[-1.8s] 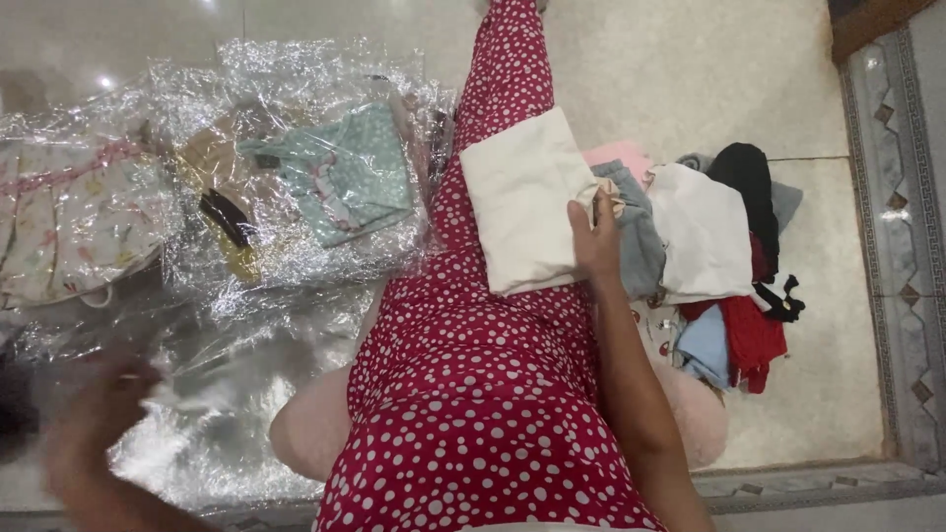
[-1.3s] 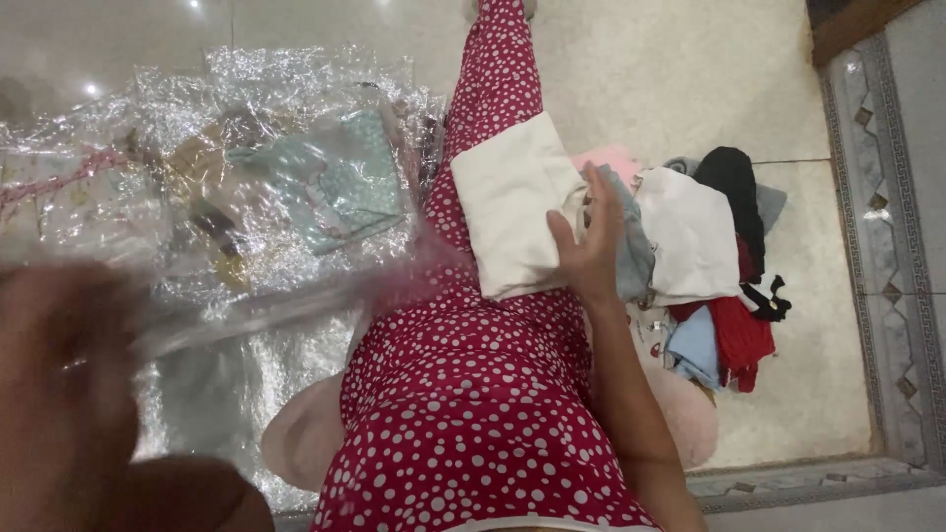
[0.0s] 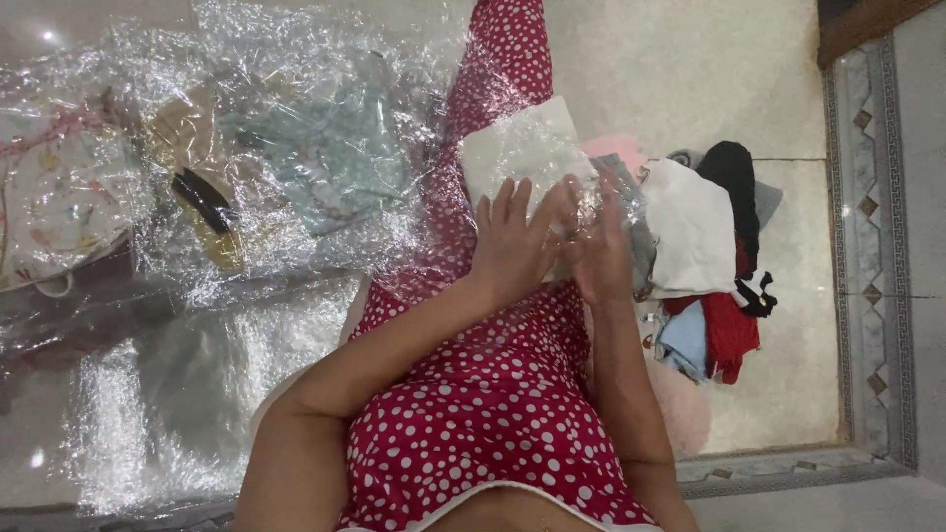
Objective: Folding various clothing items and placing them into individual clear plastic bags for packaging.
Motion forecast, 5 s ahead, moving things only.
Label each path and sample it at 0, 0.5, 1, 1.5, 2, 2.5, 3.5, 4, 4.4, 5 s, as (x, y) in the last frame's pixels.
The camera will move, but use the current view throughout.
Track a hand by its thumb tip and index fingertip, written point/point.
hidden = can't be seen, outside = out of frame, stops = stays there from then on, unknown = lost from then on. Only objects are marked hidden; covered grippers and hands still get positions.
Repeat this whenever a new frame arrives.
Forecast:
folded cream garment: (525, 174) (525, 174) (541, 199) (543, 217) (681, 240) (618, 241) (587, 200) (542, 145) stops
clear plastic bag: (399, 185) (476, 158) (420, 98) (423, 109) (466, 150) (528, 137) (580, 146) (550, 207) (559, 220) (556, 220)
left hand: (557, 238)/(556, 187) (537, 210)/(547, 184) (506, 123)/(517, 111) (513, 113)/(522, 98) (547, 137)/(552, 130) (578, 148)/(579, 132) (535, 249)/(563, 221) (581, 311)/(590, 316) (516, 195)/(467, 170) (490, 206)/(486, 217)
right hand: (624, 198)/(602, 173) (656, 192)/(623, 210) (556, 211)/(610, 156) (568, 229)/(564, 221) (698, 286)/(689, 283) (640, 260)/(635, 264) (620, 218)/(607, 215) (541, 221)/(574, 162) (569, 148)/(524, 169) (563, 177)/(564, 187)

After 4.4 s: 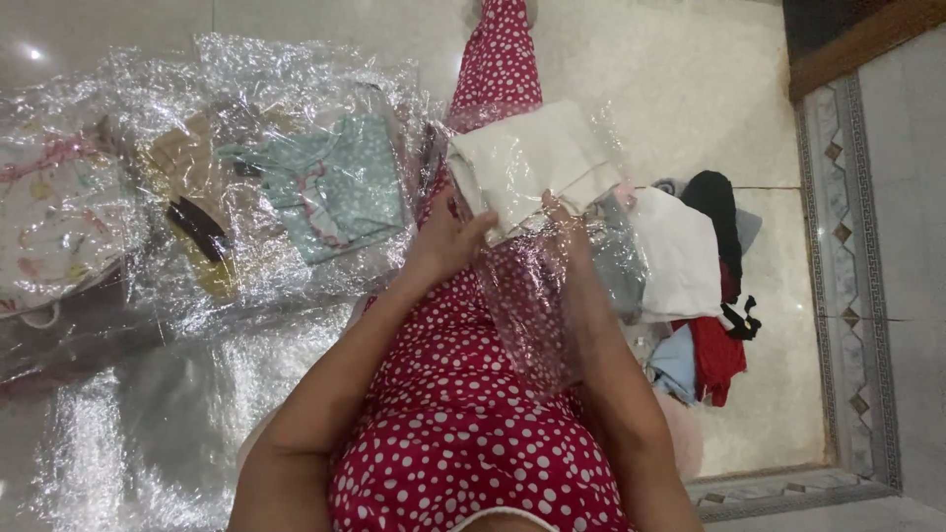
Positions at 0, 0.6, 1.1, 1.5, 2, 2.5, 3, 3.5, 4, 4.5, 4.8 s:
folded cream garment: (532, 167) (526, 167) (519, 161) (518, 168) (523, 165) (544, 141) (576, 114) (525, 212) (533, 235) (518, 246) (521, 244)
clear plastic bag: (544, 236) (540, 237) (539, 235) (537, 237) (539, 237) (546, 192) (571, 117) (533, 216) (539, 236) (524, 246) (524, 244)
left hand: (503, 213)/(455, 190) (477, 224)/(473, 235) (464, 234)/(455, 234) (473, 244)/(472, 247) (467, 229)/(469, 234) (448, 170)/(462, 178) (458, 177)/(472, 192) (449, 256)/(445, 271) (451, 266)/(441, 271) (541, 260)/(535, 207) (540, 268)/(529, 198)
right hand: (552, 169)/(510, 189) (546, 196)/(547, 205) (642, 310)/(627, 319) (624, 193)/(650, 174) (615, 193)/(621, 204) (672, 153)/(660, 163) (712, 171)/(700, 191) (623, 234)/(624, 250) (616, 276)/(623, 281) (536, 216)/(530, 176) (541, 205)/(547, 171)

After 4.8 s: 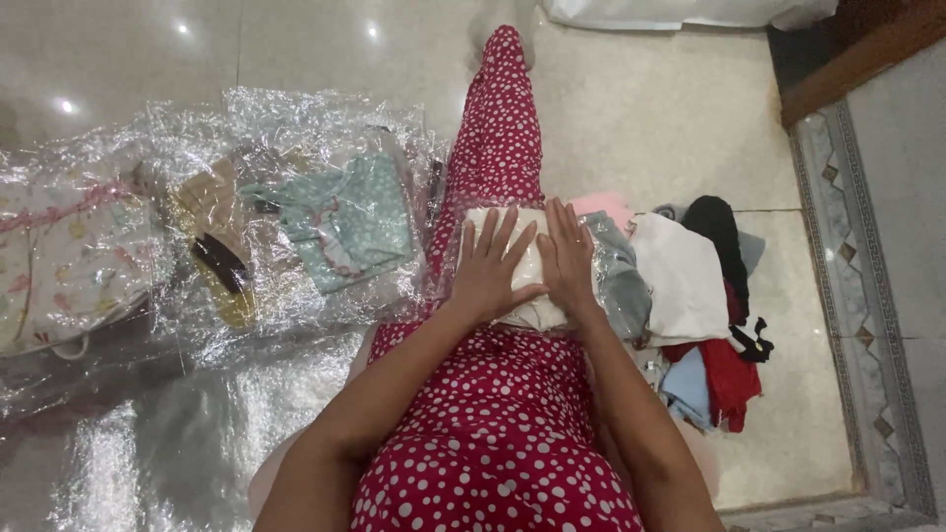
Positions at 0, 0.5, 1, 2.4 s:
folded cream garment: (526, 269) (528, 268) (533, 267) (505, 266)
clear plastic bag: (529, 269) (531, 268) (536, 267) (509, 266)
left hand: (546, 292)/(532, 225) (544, 289)/(527, 222) (533, 277)/(503, 220) (319, 422)/(238, 429)
right hand: (544, 231)/(548, 200) (557, 231)/(566, 205) (565, 232)/(580, 204) (540, 241)/(553, 215)

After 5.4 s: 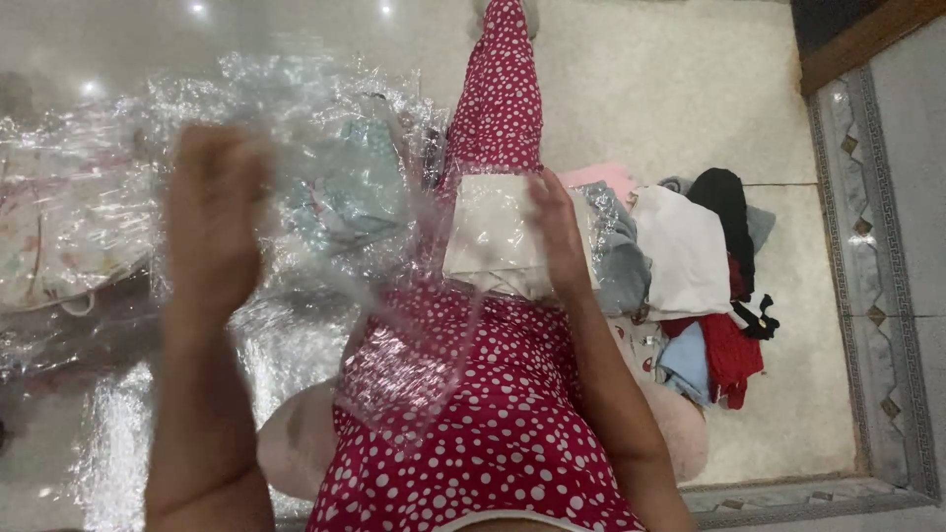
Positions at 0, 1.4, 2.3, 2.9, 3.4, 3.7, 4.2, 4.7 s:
folded cream garment: (510, 233) (510, 233) (510, 233) (510, 233) (510, 233) (510, 233) (520, 221) (528, 223)
clear plastic bag: (514, 233) (514, 233) (514, 233) (514, 233) (514, 233) (514, 233) (524, 221) (532, 223)
clear plastic bag: (347, 266) (501, 156) (508, 164) (483, 177) (518, 183) (541, 167) (677, 137) (698, 174)
left hand: (249, 154)/(251, 157) (474, 160)/(487, 146) (483, 155)/(496, 143) (489, 170)/(502, 159) (546, 221)/(549, 213) (580, 276)/(589, 267) (511, 226)/(488, 170) (501, 212)/(439, 173)
right hand: (552, 214)/(551, 173) (573, 228)/(567, 188) (510, 262)/(507, 206) (501, 276)/(499, 214) (633, 267)/(610, 196) (635, 213)/(614, 201) (710, 235)/(708, 226) (683, 267)/(660, 250)

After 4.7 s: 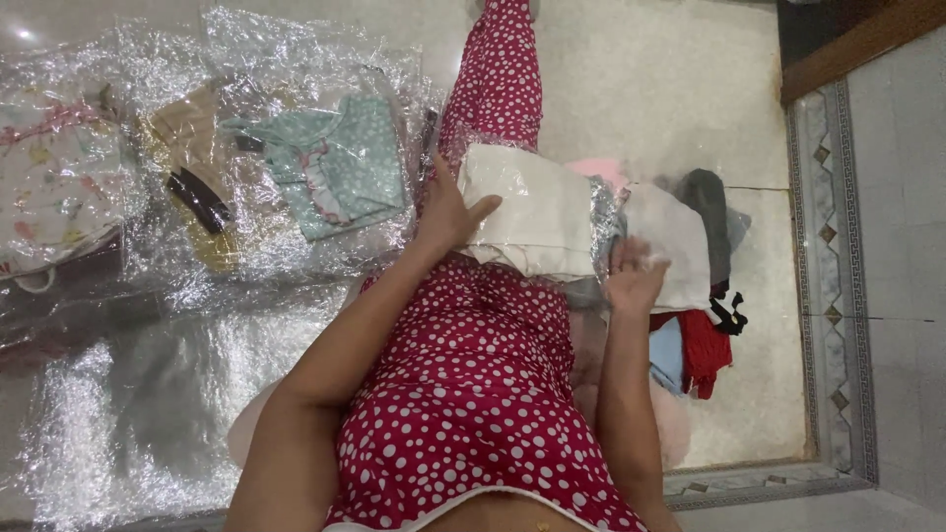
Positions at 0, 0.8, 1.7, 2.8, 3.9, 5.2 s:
folded cream garment: (526, 211) (451, 198) (159, 134) (200, 146) stops
clear plastic bag: (531, 211) (456, 198) (164, 138) (202, 149) stops
clear plastic bag: (687, 170) (686, 134) (686, 134) (686, 134) (431, 166) (298, 149)
left hand: (498, 198)/(434, 153) (398, 226)/(389, 219) (203, 237)/(191, 234) (574, 224)/(595, 180) (550, 228)/(515, 175) (520, 258)/(527, 249)
right hand: (672, 263)/(649, 245) (591, 186)/(570, 154) (244, 128)/(241, 75) (626, 158)/(661, 114) (424, 100)/(436, 184) (568, 223)/(607, 187)

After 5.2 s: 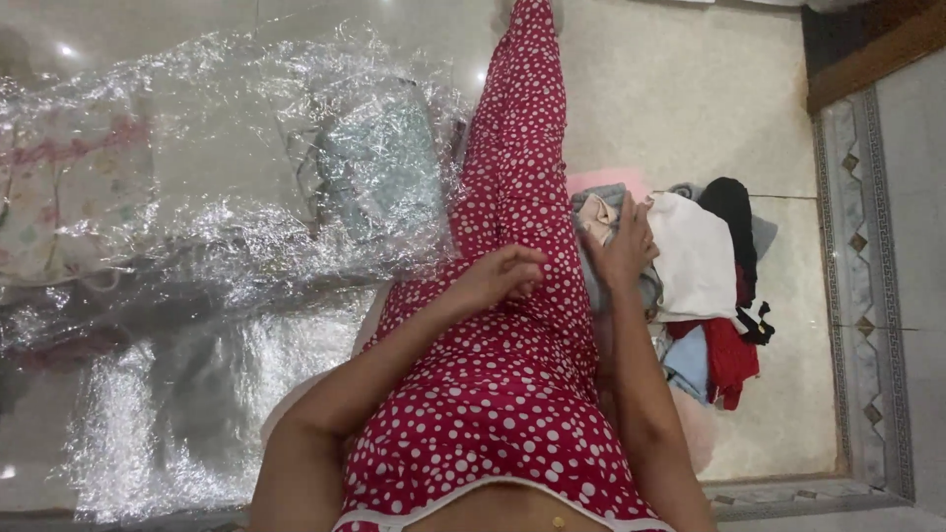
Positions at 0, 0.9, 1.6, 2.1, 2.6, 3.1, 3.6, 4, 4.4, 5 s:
gray-blue pants: (612, 251) (612, 251) (619, 241) (587, 192) (612, 161) (535, 210) (540, 253) (539, 247) (527, 231) (524, 259)
small beige cloth piece: (597, 217) (631, 218) (637, 197) (570, 109) (559, 148) (548, 189) (539, 228) (543, 233) (512, 229) hidden
left hand: (534, 266)/(541, 257) (544, 253)/(552, 247) (590, 248)/(596, 233) (552, 217)/(568, 206) (580, 104)/(575, 93) (524, 258)/(514, 251) (512, 274)/(503, 271) (513, 343)/(517, 259) (497, 284)/(494, 260) (494, 252)/(492, 217)
right hand: (584, 231)/(625, 194) (633, 220)/(645, 216) (657, 216)/(681, 168) (638, 185)/(637, 184) (686, 123)/(695, 103) (594, 238)/(587, 233) (600, 272)/(614, 220) (596, 277)/(581, 247) (559, 274)/(570, 214) (557, 246)/(582, 210)

